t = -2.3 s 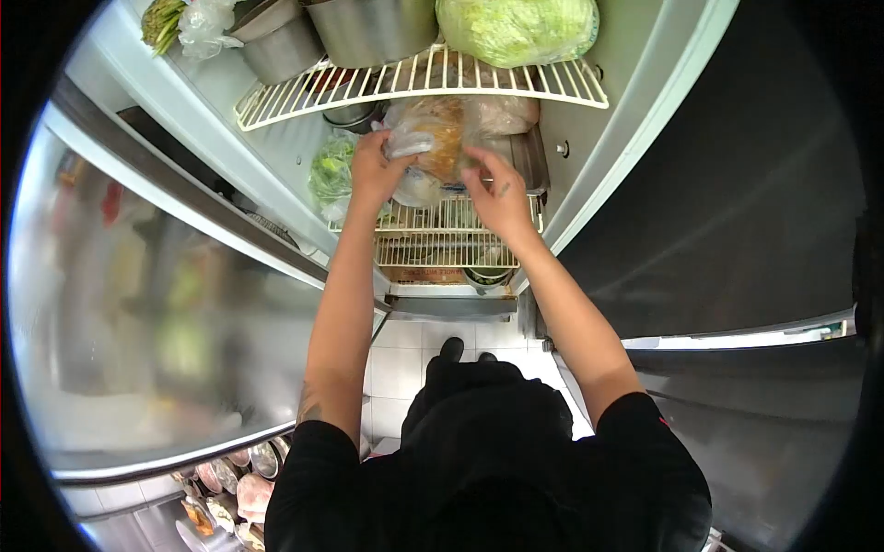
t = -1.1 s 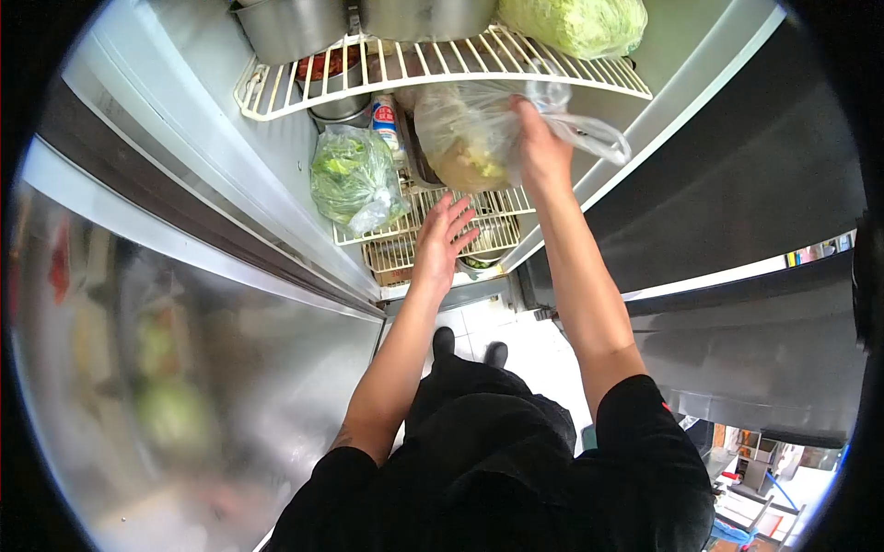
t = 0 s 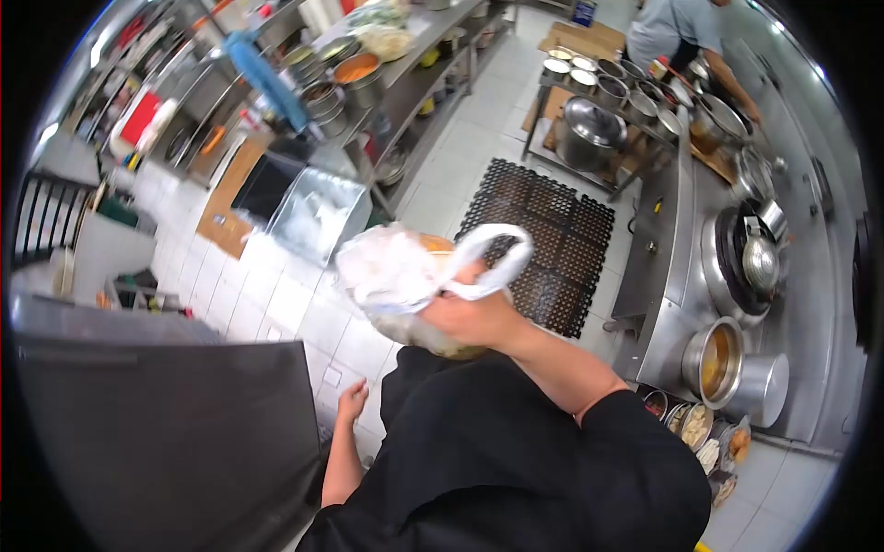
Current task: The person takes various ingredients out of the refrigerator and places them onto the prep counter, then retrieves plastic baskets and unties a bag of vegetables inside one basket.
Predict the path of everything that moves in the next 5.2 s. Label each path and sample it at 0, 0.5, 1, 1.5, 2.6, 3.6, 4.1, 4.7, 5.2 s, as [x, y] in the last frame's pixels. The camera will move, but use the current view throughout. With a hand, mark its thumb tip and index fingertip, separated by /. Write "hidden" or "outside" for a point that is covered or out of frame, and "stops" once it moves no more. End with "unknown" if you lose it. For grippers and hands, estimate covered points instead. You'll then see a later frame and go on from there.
knotted clear plastic bag of yellowish food: [414, 287] [534, 96] [518, 19] outside hidden hidden hidden hidden hidden
left hand: [368, 391]/[365, 381] [400, 275]/[400, 275] [382, 175]/[382, 178] [449, 199]/[448, 206] [497, 247]/[503, 281] [492, 440]/[500, 438] outside outside outside
right hand: [409, 298]/[406, 284] [566, 97]/[569, 93] [534, 6]/[539, 8] outside [407, 148]/[405, 159] [341, 443]/[342, 447] [329, 543]/[331, 544] outside [350, 535]/[354, 532]

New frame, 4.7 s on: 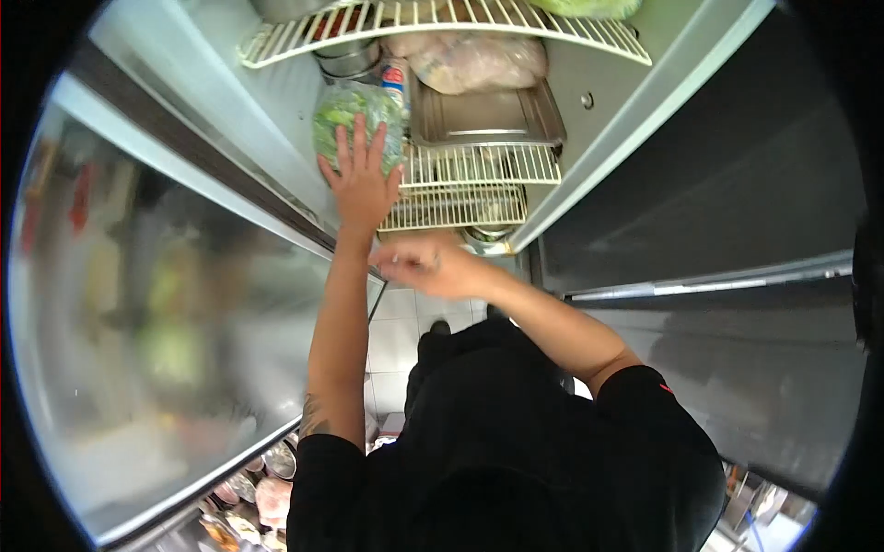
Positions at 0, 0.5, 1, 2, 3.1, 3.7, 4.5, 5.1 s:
stack of steel bowls with white tofu on top: [488, 230] [488, 230] [492, 221] [520, 342] outside outside outside outside
left hand: [401, 166]/[385, 125] [403, 256]/[400, 229] [393, 394]/[393, 387] [480, 318]/[479, 308] [528, 422]/[524, 414] outside [590, 551]/[585, 544] outside
right hand: [397, 274]/[385, 264] [489, 277]/[485, 274] [494, 233]/[492, 234] [514, 356]/[525, 351] outside outside outside outside

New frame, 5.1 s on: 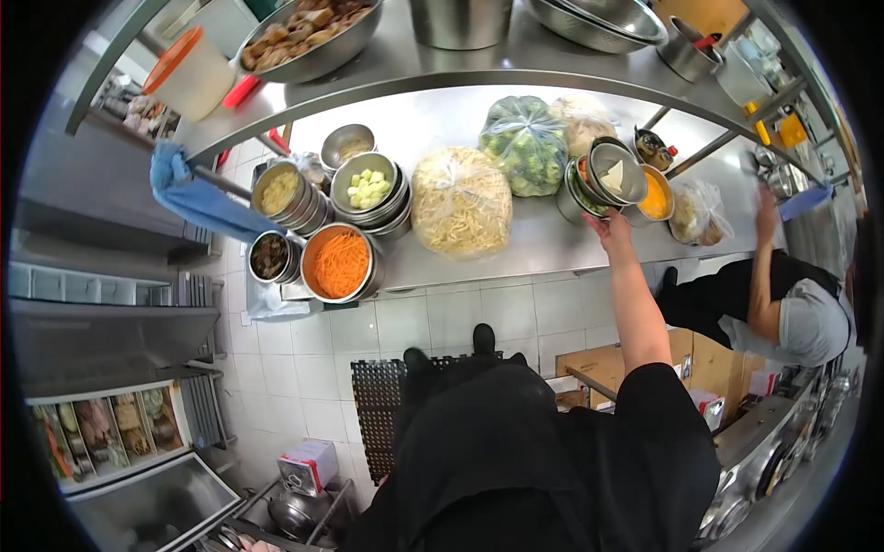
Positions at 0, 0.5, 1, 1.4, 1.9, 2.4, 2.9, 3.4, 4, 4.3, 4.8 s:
stack of steel bowls with white tofu on top: [604, 181] [586, 208] hidden hidden hidden hidden hidden hidden hidden hidden hidden
left hand: [396, 464]/[398, 466] [398, 480]/[403, 478] [316, 487]/[320, 485] [345, 488]/[352, 486] [232, 469]/[236, 469] [178, 420]/[173, 418] [167, 403]/[158, 400] [164, 395]/[155, 390] stops
right hand: [605, 207]/[599, 204] [511, 273]/[511, 286] [331, 369]/[339, 368] [232, 366]/[234, 365] [224, 378]/[226, 374] [209, 361]/[211, 358] [216, 424]/[221, 419] [221, 416]/[226, 411] [222, 427]/[227, 422] [213, 421]/[218, 416] [210, 416]/[215, 413]

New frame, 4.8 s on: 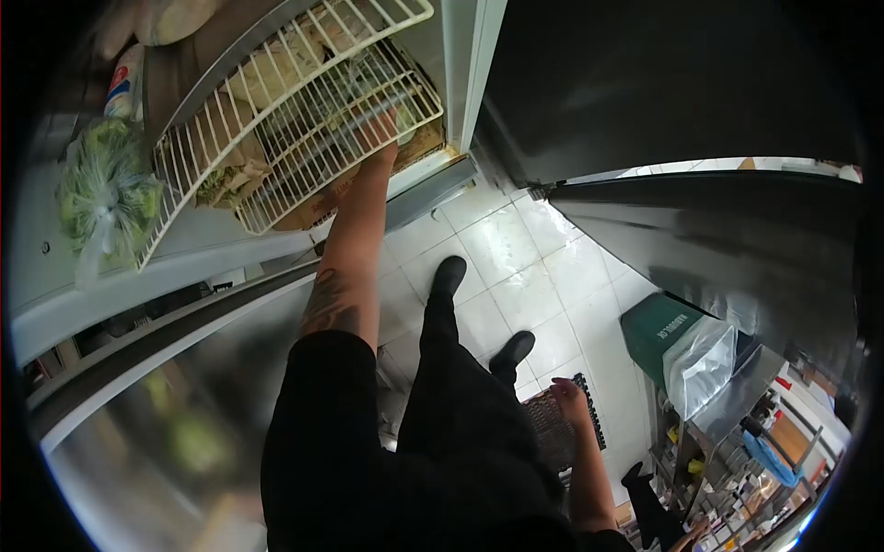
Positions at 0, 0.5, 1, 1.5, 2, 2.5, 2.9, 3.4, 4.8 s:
left hand: [383, 119]/[384, 98] [391, 151]/[367, 134] [377, 117]/[365, 120] [419, 335]/[413, 328] [366, 317]/[368, 294] unknown
right hand: [553, 388]/[554, 382] [555, 410]/[553, 406] [563, 385]/[561, 379] [566, 389]/[564, 383] [558, 344]/[559, 332] [373, 369]/[362, 336] [370, 328]/[355, 293] [374, 374]/[348, 344] unknown

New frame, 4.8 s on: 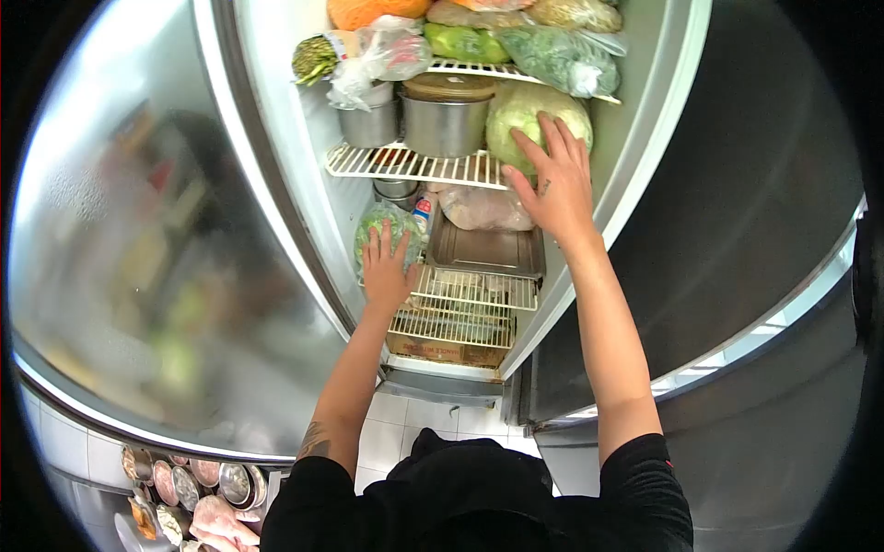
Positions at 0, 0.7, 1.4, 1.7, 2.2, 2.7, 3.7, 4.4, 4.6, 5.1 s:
stack of steel bowls with chopped red peppers: [396, 188] [396, 188] [396, 188] [396, 188] [391, 175] [389, 173] [527, 437] outside hidden hidden
knotted clear bag of chopped green vegetables: [388, 235] [388, 235] [389, 241] [384, 248] [382, 269] [383, 257] [404, 252] hidden hidden hidden
left hand: [412, 265]/[407, 232] [400, 275]/[395, 242] [390, 282]/[392, 269] [391, 282]/[392, 280] [394, 293]/[391, 295] [395, 281]/[395, 280] [408, 302]/[403, 276] outside [501, 538]/[506, 527] outside
right hand: [522, 165]/[525, 135] [509, 167]/[500, 135] [462, 234]/[454, 222] [407, 207]/[416, 195] [379, 199]/[405, 166] [375, 198]/[409, 164] [477, 465]/[561, 433] unknown

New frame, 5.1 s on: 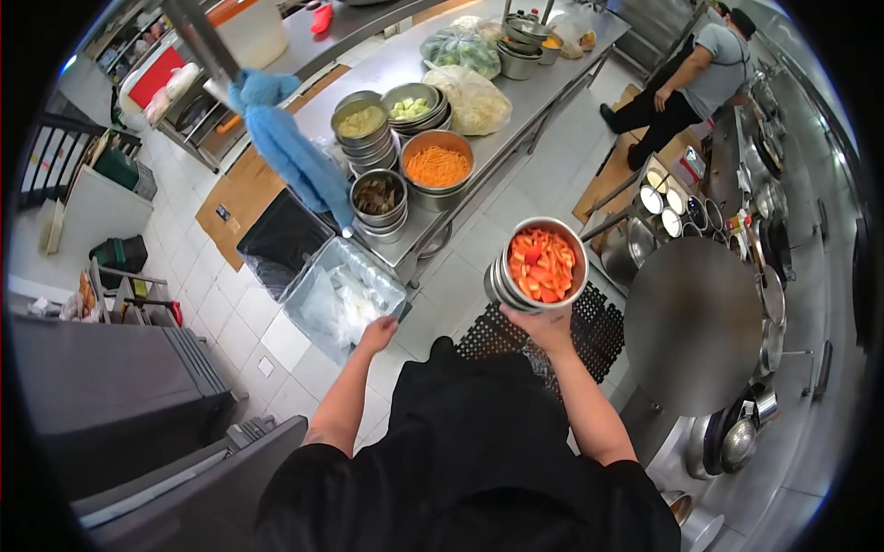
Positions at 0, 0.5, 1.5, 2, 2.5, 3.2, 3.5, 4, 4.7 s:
stack of steel bowls with chopped red peppers: [539, 266] [517, 131] [468, 122] [476, 115] hidden hidden hidden hidden hidden
left hand: [396, 328]/[392, 323] [392, 375]/[387, 380] [472, 428]/[469, 429] [505, 528]/[507, 525] outside outside outside outside outside
right hand: [505, 309]/[527, 274] [503, 165]/[523, 137] [463, 151]/[470, 119] [495, 264]/[491, 247] [341, 376]/[331, 367] [339, 498]/[333, 486] [340, 488]/[332, 483] [350, 492]/[349, 484] [340, 515]/[334, 505]

